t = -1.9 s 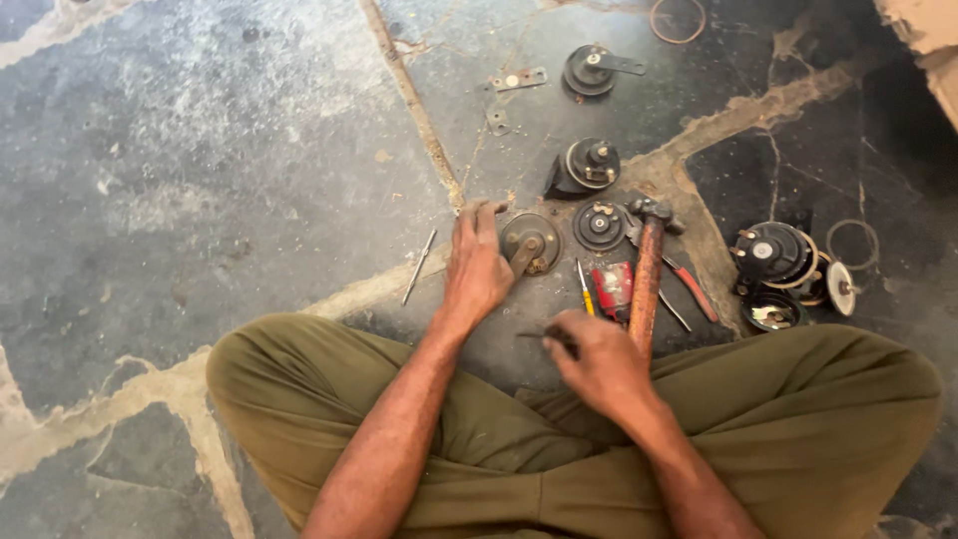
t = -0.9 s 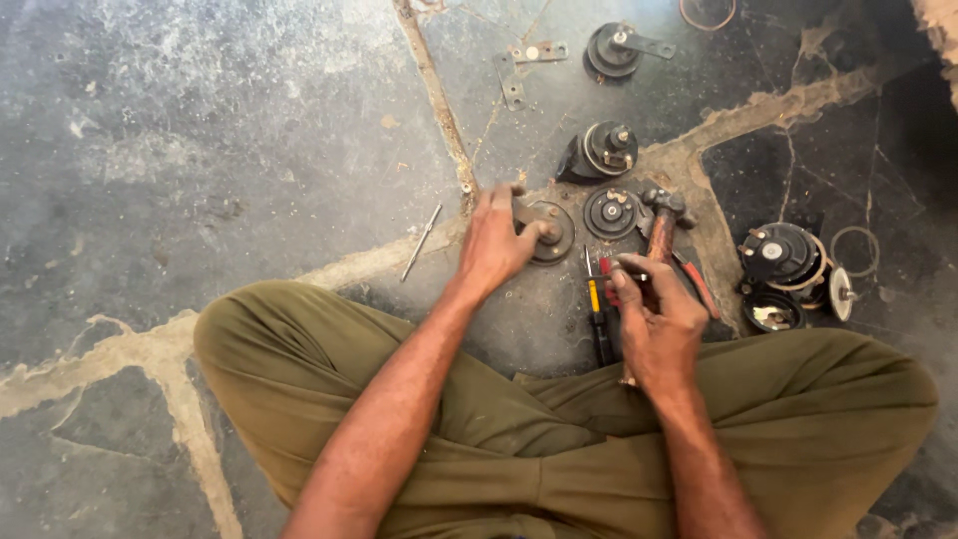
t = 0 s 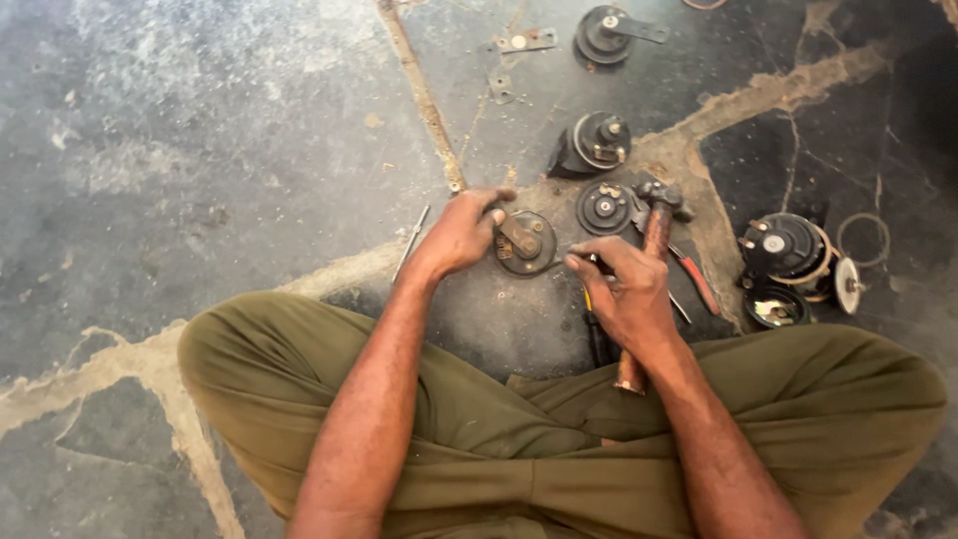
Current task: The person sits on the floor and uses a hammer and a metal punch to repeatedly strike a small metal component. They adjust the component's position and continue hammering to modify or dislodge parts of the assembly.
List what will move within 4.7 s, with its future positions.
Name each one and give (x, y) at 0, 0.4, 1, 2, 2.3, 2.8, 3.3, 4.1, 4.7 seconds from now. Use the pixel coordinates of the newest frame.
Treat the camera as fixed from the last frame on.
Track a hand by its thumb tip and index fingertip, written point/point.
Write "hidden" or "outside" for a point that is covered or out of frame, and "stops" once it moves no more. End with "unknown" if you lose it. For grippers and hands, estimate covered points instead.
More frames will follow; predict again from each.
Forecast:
ball-peen hammer with wooden handle: (650, 269) (650, 269) (650, 269) (650, 269) (650, 269) (650, 269) (650, 269) (636, 264) (584, 295)
dark metal punch: (576, 259) (543, 262) (571, 252) (544, 262) (552, 261) (552, 263) (552, 254) (551, 249) (532, 224)
rusty round horn disc with bracket: (524, 243) (526, 232) (521, 231) (523, 226) (522, 230) (523, 229) (519, 229) (521, 222) (511, 219)
left hand: (501, 215)/(510, 194) (521, 215)/(503, 173) (520, 242)/(508, 194) (530, 263)/(530, 202) (522, 254)/(530, 217) (522, 251)/(528, 218) (543, 265)/(548, 234) (553, 254)/(553, 244) (543, 239)/(543, 230)
right hand: (575, 259)/(582, 248) (552, 274)/(551, 258) (571, 255)/(577, 243) (556, 274)/(553, 260) (560, 272)/(568, 262) (555, 277)/(560, 264) (554, 265)/(556, 250) (624, 231)/(662, 221) (575, 294)/(600, 234)

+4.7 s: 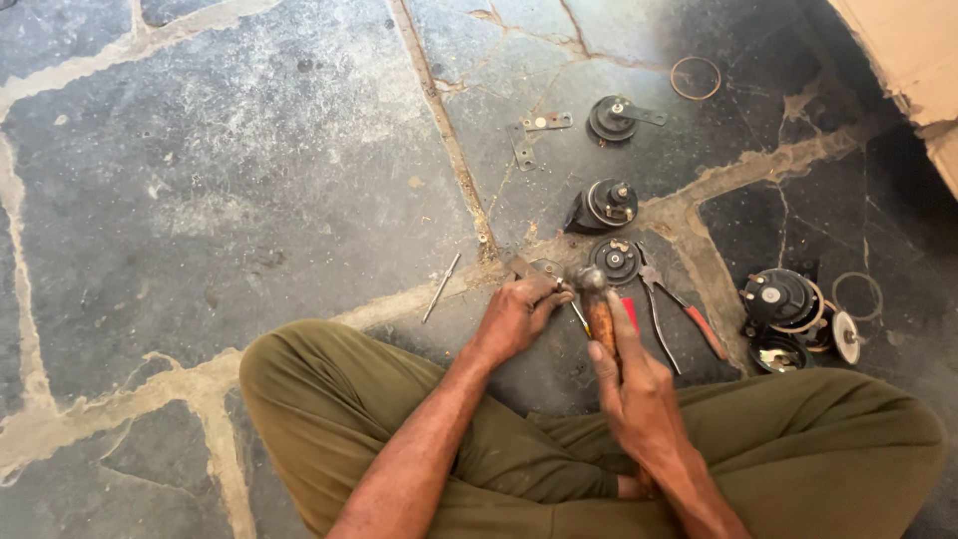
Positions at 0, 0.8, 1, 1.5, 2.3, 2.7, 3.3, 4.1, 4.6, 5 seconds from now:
ball-peen hammer with wooden handle: (606, 341) (636, 336) (657, 344) (657, 333) (636, 351) (617, 349) (634, 337) (620, 319) (629, 322) (598, 329)
dark metal punch: (555, 284) (548, 278) (550, 280) (569, 300) (565, 291) (552, 284) (549, 270) (542, 270) (542, 279) (552, 276)
left hand: (566, 299)/(565, 290) (560, 292)/(553, 290) (557, 295)/(550, 292) (567, 304)/(562, 295) (567, 303)/(561, 292) (561, 298)/(552, 295) (553, 295)/(549, 288) (547, 295)/(538, 293) (549, 290)/(540, 283) (558, 295)/(552, 283)
right hand: (597, 345)/(618, 291) (613, 324)/(631, 276) (647, 341)/(672, 289) (649, 338)/(658, 298) (621, 366)/(638, 312) (612, 355)/(626, 312) (625, 362)/(644, 315) (607, 326)/(628, 282) (623, 323)/(644, 277) (592, 333)/(607, 284)

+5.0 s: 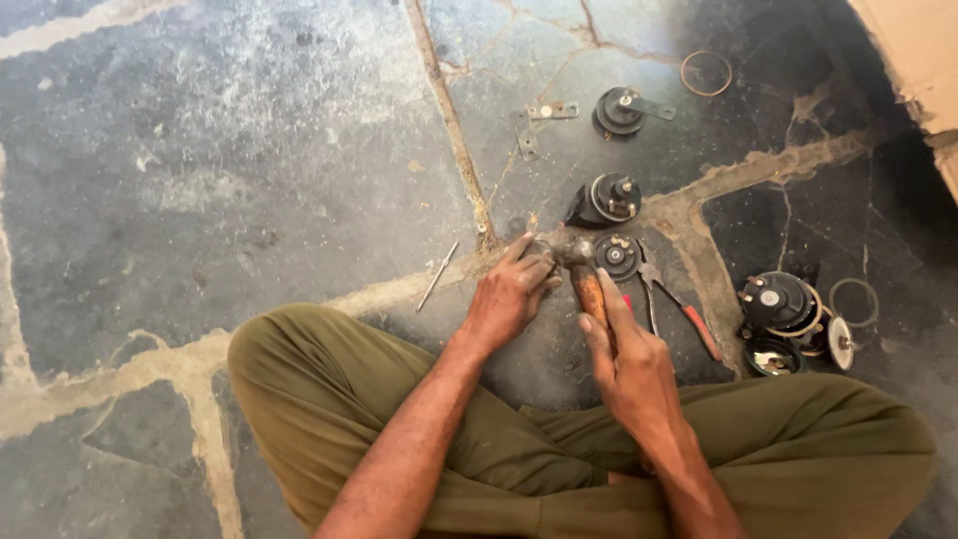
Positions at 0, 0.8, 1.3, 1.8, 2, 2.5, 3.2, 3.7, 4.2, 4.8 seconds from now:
ball-peen hammer with wooden handle: (597, 322) (594, 313) (605, 315) (651, 325) (598, 315) (630, 299) (642, 326) (638, 325) (635, 328) (603, 326)
dark metal punch: (551, 266) (547, 261) (547, 261) (546, 264) (540, 262) (536, 251) (536, 261) (552, 275) (555, 271) (547, 270)
left hand: (557, 286)/(551, 274) (557, 279)/(547, 273) (553, 284)/(546, 273) (552, 283)/(543, 274) (549, 275)/(539, 270) (544, 273)/(535, 267) (547, 270)/(551, 258) (557, 283)/(557, 269) stops
right hand: (590, 326)/(608, 277) (584, 317)/(604, 263) (598, 328)/(623, 281) (633, 318)/(669, 269) (592, 306)/(611, 261) (620, 303)/(642, 260) (636, 318)/(642, 282) (632, 318)/(631, 288) (624, 335)/(647, 290) (599, 329)/(617, 284)

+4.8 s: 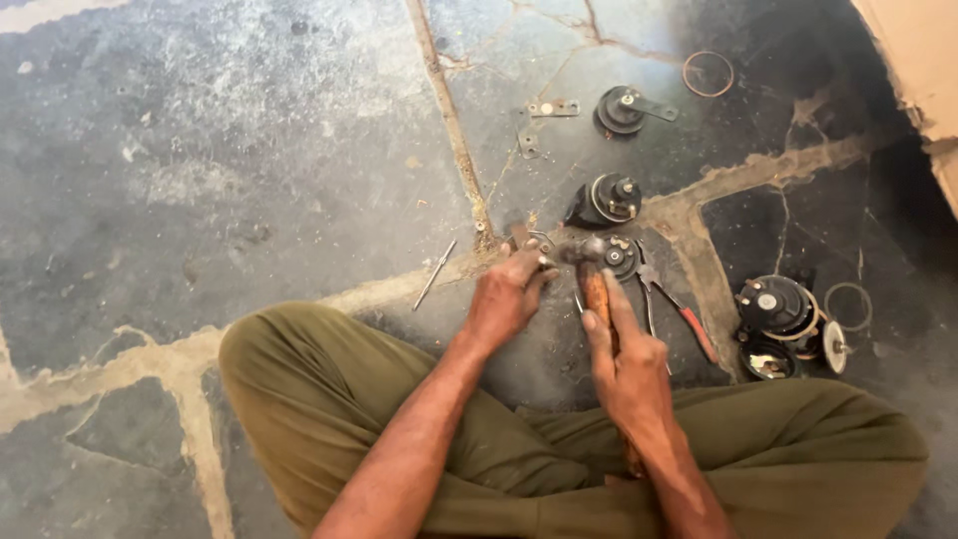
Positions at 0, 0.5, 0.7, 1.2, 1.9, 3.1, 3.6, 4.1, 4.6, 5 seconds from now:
ball-peen hammer with wooden handle: (602, 322) (611, 324) (590, 317) (604, 315) (588, 303) (583, 313) (588, 313) (626, 312) (650, 329) (667, 312)
right hand: (598, 325)/(617, 279) (598, 329)/(621, 283) (591, 327)/(606, 272) (595, 312)/(618, 265) (580, 306)/(601, 257) (575, 312)/(594, 263) (585, 317)/(610, 267) (614, 309)/(644, 272) (645, 302)/(646, 284) (662, 291)/(700, 266)

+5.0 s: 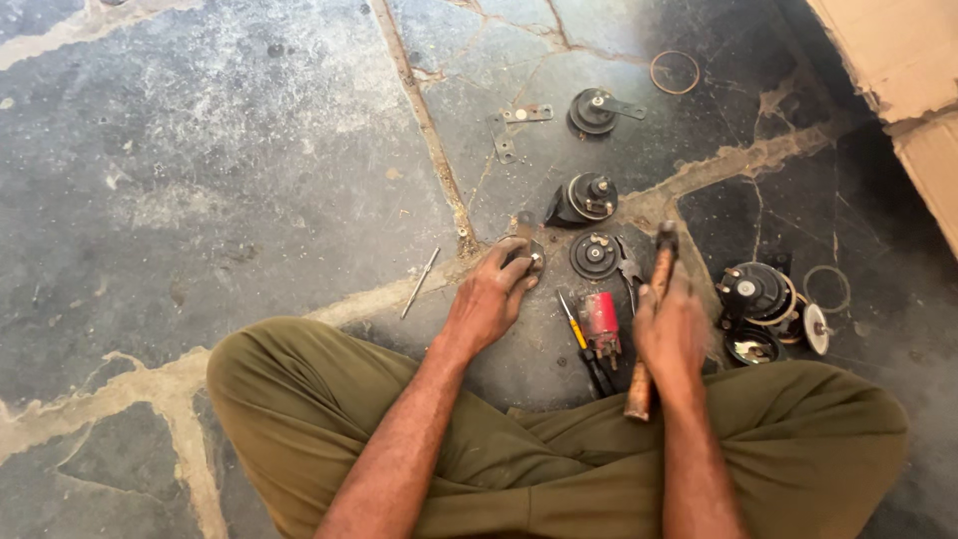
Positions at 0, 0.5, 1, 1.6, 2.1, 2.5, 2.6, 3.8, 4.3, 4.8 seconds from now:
ball-peen hammer with wooden handle: (654, 307) (634, 300) (634, 300) (634, 300) (634, 300) (634, 300) (634, 300) (634, 300) (634, 300) (654, 306)
dark metal punch: (533, 262) (529, 283) (549, 311) (575, 312) (585, 306) (576, 303) (573, 301) (552, 305) (554, 304) (550, 278)
rusty round horn disc with bracket: (521, 256) (521, 261) (518, 261) (524, 268) stops
left hand: (534, 283)/(532, 262) (528, 267)/(522, 231) (531, 262)/(518, 222) (519, 263)/(484, 232) (511, 269)/(487, 248) (514, 268)/(488, 238) (515, 270)/(491, 236) (551, 313)/(552, 295) (551, 310)/(554, 300) (559, 291)/(544, 284)
right hand: (648, 286)/(684, 260) (533, 276)/(533, 260) (579, 350)/(576, 332) (587, 355)/(596, 338) (603, 310)/(608, 298) (600, 303)/(605, 296) (593, 303)/(599, 298) (556, 304)/(564, 301) (584, 304)/(595, 284) (652, 273)/(657, 258)

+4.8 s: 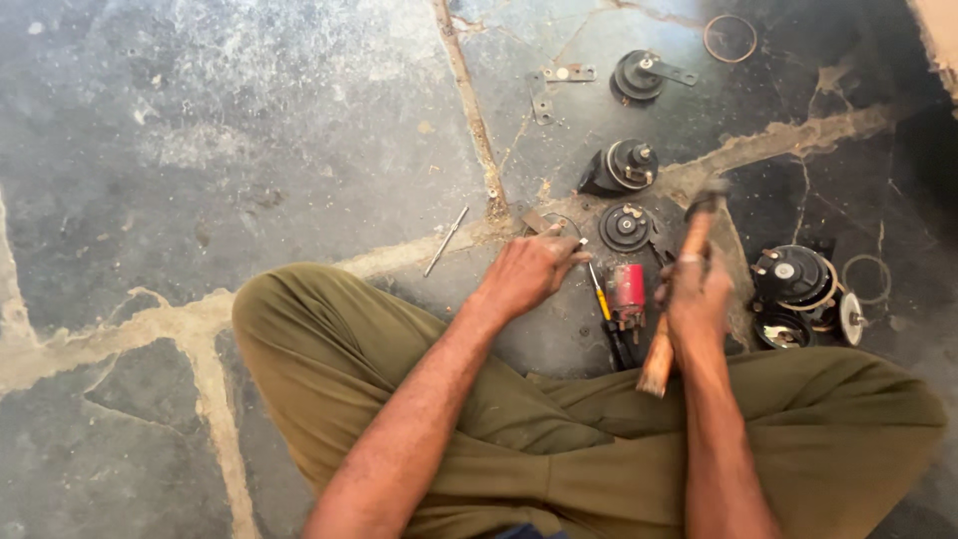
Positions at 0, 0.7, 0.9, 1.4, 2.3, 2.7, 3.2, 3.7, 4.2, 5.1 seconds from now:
ball-peen hammer with wooden handle: (683, 281) (666, 312) (621, 312) (667, 300) (668, 305) (640, 308) (631, 311) (627, 306) (631, 297) (679, 317)
dark metal punch: (578, 246) (579, 244) (577, 251) (582, 270) (582, 271) (589, 252) (587, 266) (582, 255) (576, 249) (572, 233)
right hand: (684, 248)/(690, 233) (634, 320)/(669, 271) (613, 313)/(633, 265) (660, 308)/(675, 271) (657, 311)/(669, 274) (633, 323)/(664, 274) (619, 325)/(644, 279) (629, 329)/(654, 284) (632, 323)/(658, 275) (650, 329)/(689, 280)

